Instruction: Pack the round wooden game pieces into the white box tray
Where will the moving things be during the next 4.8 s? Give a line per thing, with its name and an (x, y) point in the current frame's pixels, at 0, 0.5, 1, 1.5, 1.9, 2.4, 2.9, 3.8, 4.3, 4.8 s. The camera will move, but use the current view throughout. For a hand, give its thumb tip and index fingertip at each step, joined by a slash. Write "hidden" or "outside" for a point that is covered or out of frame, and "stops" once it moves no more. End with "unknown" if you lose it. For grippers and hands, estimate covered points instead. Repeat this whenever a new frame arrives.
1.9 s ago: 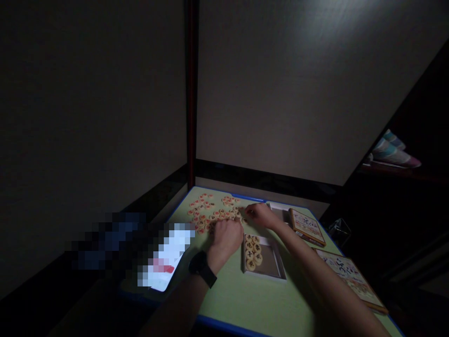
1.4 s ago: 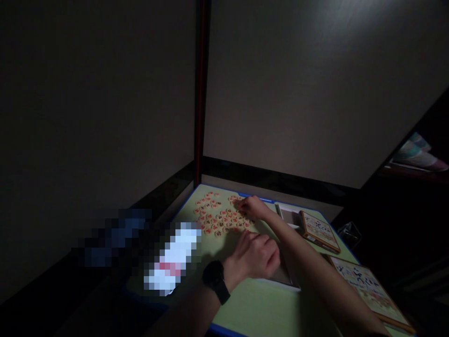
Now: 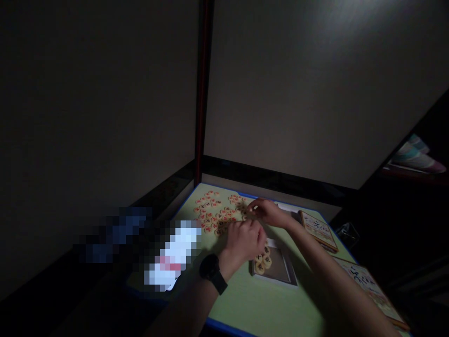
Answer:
round wooden piece with black character: (251, 210) (260, 233) (271, 264) (266, 263) (266, 263) (265, 263) hidden hidden hidden hidden
left hand: (258, 229)/(255, 233) (255, 233)/(251, 237) (258, 235)/(253, 240) (258, 237)/(252, 242) (258, 237)/(253, 242) (258, 238)/(254, 243) (259, 238)/(253, 243) (258, 238)/(253, 243) (266, 244)/(262, 249) (270, 247)/(267, 251)
right hand: (256, 214)/(248, 212) (280, 275)/(278, 271) (279, 266)/(275, 264) (284, 272)/(275, 266) (283, 276)/(275, 272) (283, 275)/(275, 273) (280, 275)/(276, 277) (277, 274)/(273, 272) (274, 228)/(269, 224) (223, 224)/(222, 226)

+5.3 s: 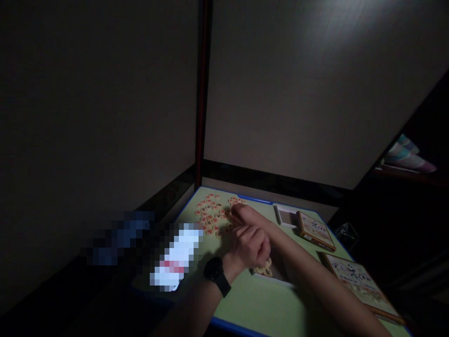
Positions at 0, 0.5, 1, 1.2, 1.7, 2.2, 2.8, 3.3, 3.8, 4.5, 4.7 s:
round wooden piece with black character: (247, 236) (278, 251) (274, 266) (271, 269) stops
left hand: (265, 238)/(262, 245) (257, 231)/(257, 237) (257, 235)/(254, 241) (257, 235)/(254, 241) (257, 236)/(254, 241) (256, 233)/(253, 235) (257, 236)/(254, 230) (258, 237)/(255, 232) (258, 235)/(256, 232) (258, 237)/(257, 233) (252, 225)/(253, 223)
right hand: (235, 216)/(234, 218) (278, 257)/(273, 250) (280, 273)/(272, 271) (276, 276)/(269, 275) (272, 278)/(267, 272) (285, 240)/(278, 239) (286, 235)/(275, 230) (285, 234)/(275, 230) (283, 235)/(275, 233) (285, 242)/(276, 238) (285, 242)/(276, 242)

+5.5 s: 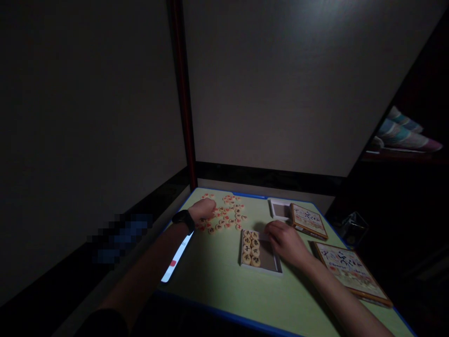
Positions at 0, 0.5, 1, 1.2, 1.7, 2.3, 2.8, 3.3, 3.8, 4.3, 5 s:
left hand: (210, 216)/(212, 214) (204, 210)/(207, 210) (197, 223)/(204, 221) (198, 220)/(205, 217) (220, 235)/(224, 237) (218, 234)/(222, 234) (220, 240)/(224, 238) (220, 237)/(226, 236) (252, 221)/(252, 222) (220, 214)/(219, 215) (223, 223)/(223, 223)

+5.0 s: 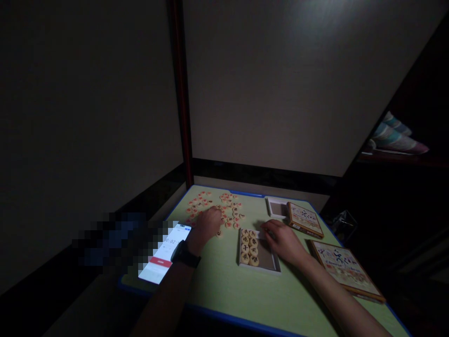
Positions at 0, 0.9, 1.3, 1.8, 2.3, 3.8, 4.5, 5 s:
round wooden piece with dark character: (219, 232) (219, 232) (219, 232) (215, 239) (230, 214) (214, 229) (211, 231) (211, 231)
left hand: (220, 222)/(220, 221) (211, 204)/(214, 204) (210, 201)/(214, 199) (211, 201)/(214, 201) (229, 207)/(234, 211) (205, 196)/(211, 195) (218, 204)/(219, 210) (235, 222)/(235, 225)
right hand: (268, 233)/(261, 232) (220, 233)/(215, 228) (223, 229)/(216, 228) (227, 242)/(218, 245) (236, 219)/(231, 217) (221, 234)/(215, 234) (237, 208)/(232, 210) (232, 197)/(229, 198)

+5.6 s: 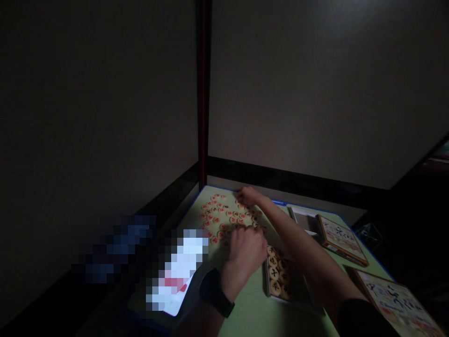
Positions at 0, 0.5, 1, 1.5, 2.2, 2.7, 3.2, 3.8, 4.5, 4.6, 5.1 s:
round wooden piece with red character: (237, 195) (244, 191) (280, 242) (290, 246) (289, 257) (290, 259) (292, 265) (289, 258) stops
left hand: (260, 237)/(258, 238) (258, 229)/(259, 232) (284, 234)/(278, 243) (289, 251)/(283, 237) (289, 267)/(282, 242) (291, 269)/(281, 237) (269, 241)/(272, 246) (271, 247)/(274, 254) stops
right hand: (241, 201)/(238, 202) (243, 203)/(241, 194) (281, 248)/(276, 236) (291, 252)/(285, 244) (286, 261)/(281, 256) (286, 262)/(281, 257) (299, 269)/(287, 264) (296, 264)/(286, 259) (295, 265)/(287, 257) (293, 264)/(287, 257) (291, 263)/(286, 256)

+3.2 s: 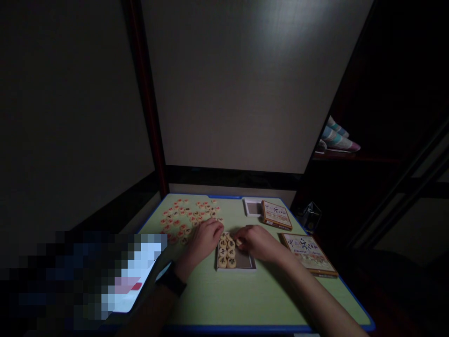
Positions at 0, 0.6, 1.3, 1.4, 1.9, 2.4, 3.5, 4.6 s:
right hand: (244, 244)/(235, 243) (243, 241)/(235, 239) (243, 242)/(236, 238) (241, 242)/(237, 238) (241, 242)/(236, 238) (241, 242)/(236, 236) (239, 214)/(232, 214) unknown

